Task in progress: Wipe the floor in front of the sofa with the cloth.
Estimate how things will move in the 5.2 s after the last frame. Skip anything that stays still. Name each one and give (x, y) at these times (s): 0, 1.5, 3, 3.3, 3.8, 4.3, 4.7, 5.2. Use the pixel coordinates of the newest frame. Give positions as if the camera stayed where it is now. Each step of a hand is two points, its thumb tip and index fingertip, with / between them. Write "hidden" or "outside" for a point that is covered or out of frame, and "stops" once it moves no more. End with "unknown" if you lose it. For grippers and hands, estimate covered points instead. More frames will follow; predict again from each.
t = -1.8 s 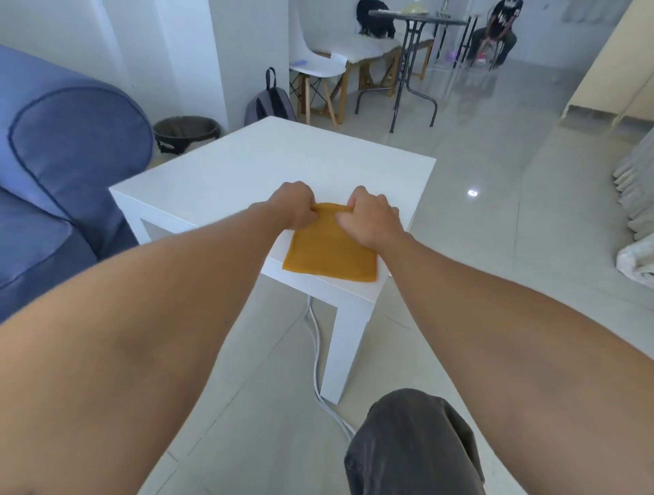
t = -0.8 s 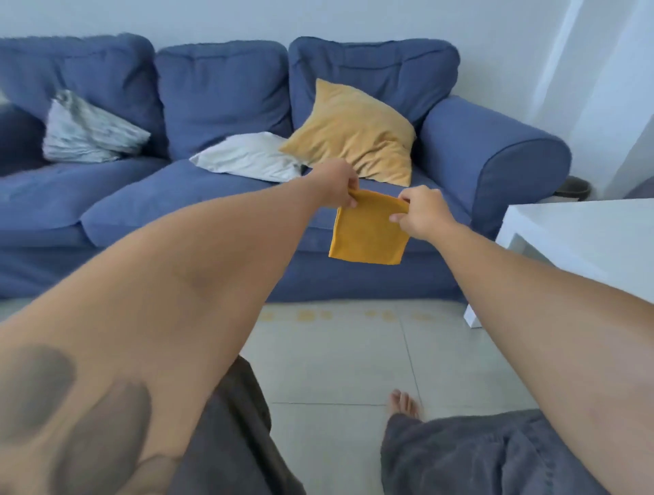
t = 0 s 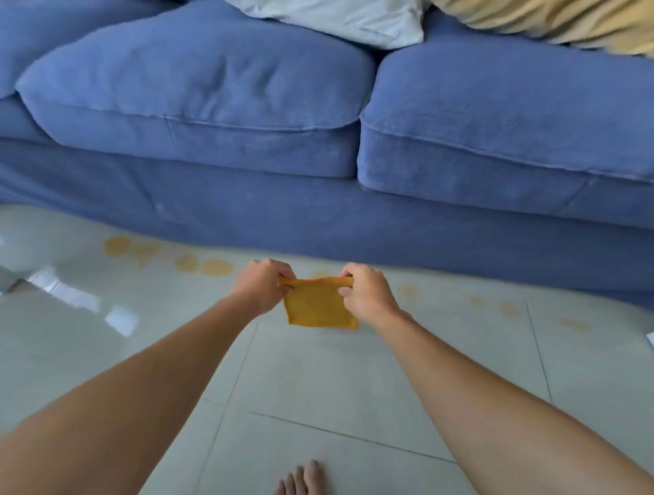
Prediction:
folded orange cloth: (320, 302) (318, 339) (278, 354) (301, 307) (419, 341) (332, 323) (429, 301) (429, 376)
left hand: (287, 287)/(292, 284) (344, 340)/(340, 312) (305, 349)/(296, 322) (327, 301)/(316, 279) (449, 350)/(443, 321) (360, 322)/(348, 297) (459, 304)/(445, 280) (461, 395)/(461, 361)
right hand: (341, 289)/(339, 285) (398, 345)/(406, 324) (447, 375)/(458, 355) (448, 374)/(458, 353) (497, 380)/(506, 361) (525, 399)/(539, 381) (527, 399)/(541, 381) (589, 427)/(602, 410)

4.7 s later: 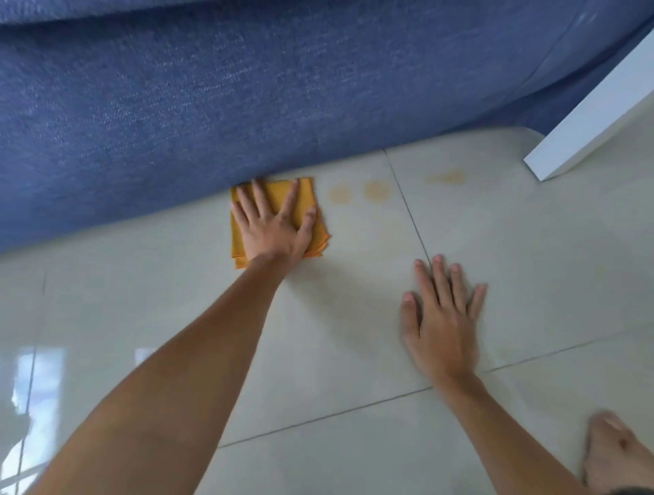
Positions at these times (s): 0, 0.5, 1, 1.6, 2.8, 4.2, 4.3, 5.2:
folded orange cloth: (277, 220) (297, 322) (329, 200) (334, 253) (384, 169) (103, 382) (93, 360) (302, 365)
left hand: (311, 210)/(290, 183) (336, 328)/(329, 284) (365, 194)/(345, 167) (370, 264)/(367, 226) (421, 163)/(401, 137) (145, 360)/(121, 322) (135, 335)/(110, 300) (288, 340)/(283, 300)
right hand: (414, 295)/(425, 265) (481, 298)/(493, 269) (482, 298)/(493, 267) (535, 298)/(545, 271) (573, 272)/(581, 249) (311, 339)/(325, 305) (312, 340)/(326, 306) (325, 306)/(328, 295)

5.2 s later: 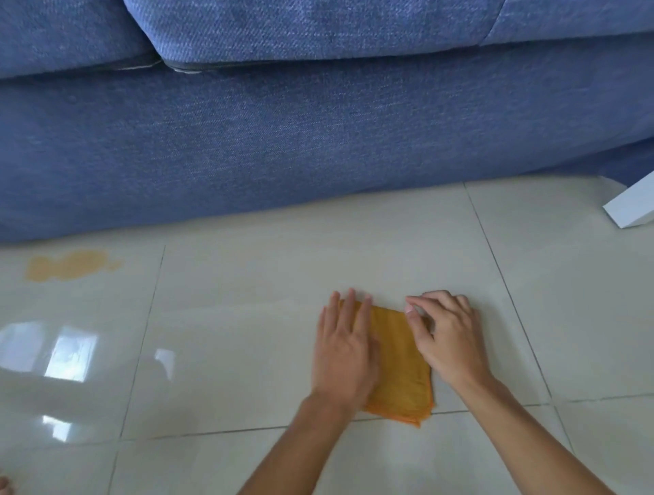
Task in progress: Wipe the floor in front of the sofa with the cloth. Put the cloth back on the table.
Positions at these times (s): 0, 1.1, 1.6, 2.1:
folded orange cloth: (386, 359) (605, 248) hidden hidden
left hand: (376, 333)/(371, 298) (538, 121)/(556, 99) unknown
right hand: (411, 309)/(409, 302) outside unknown

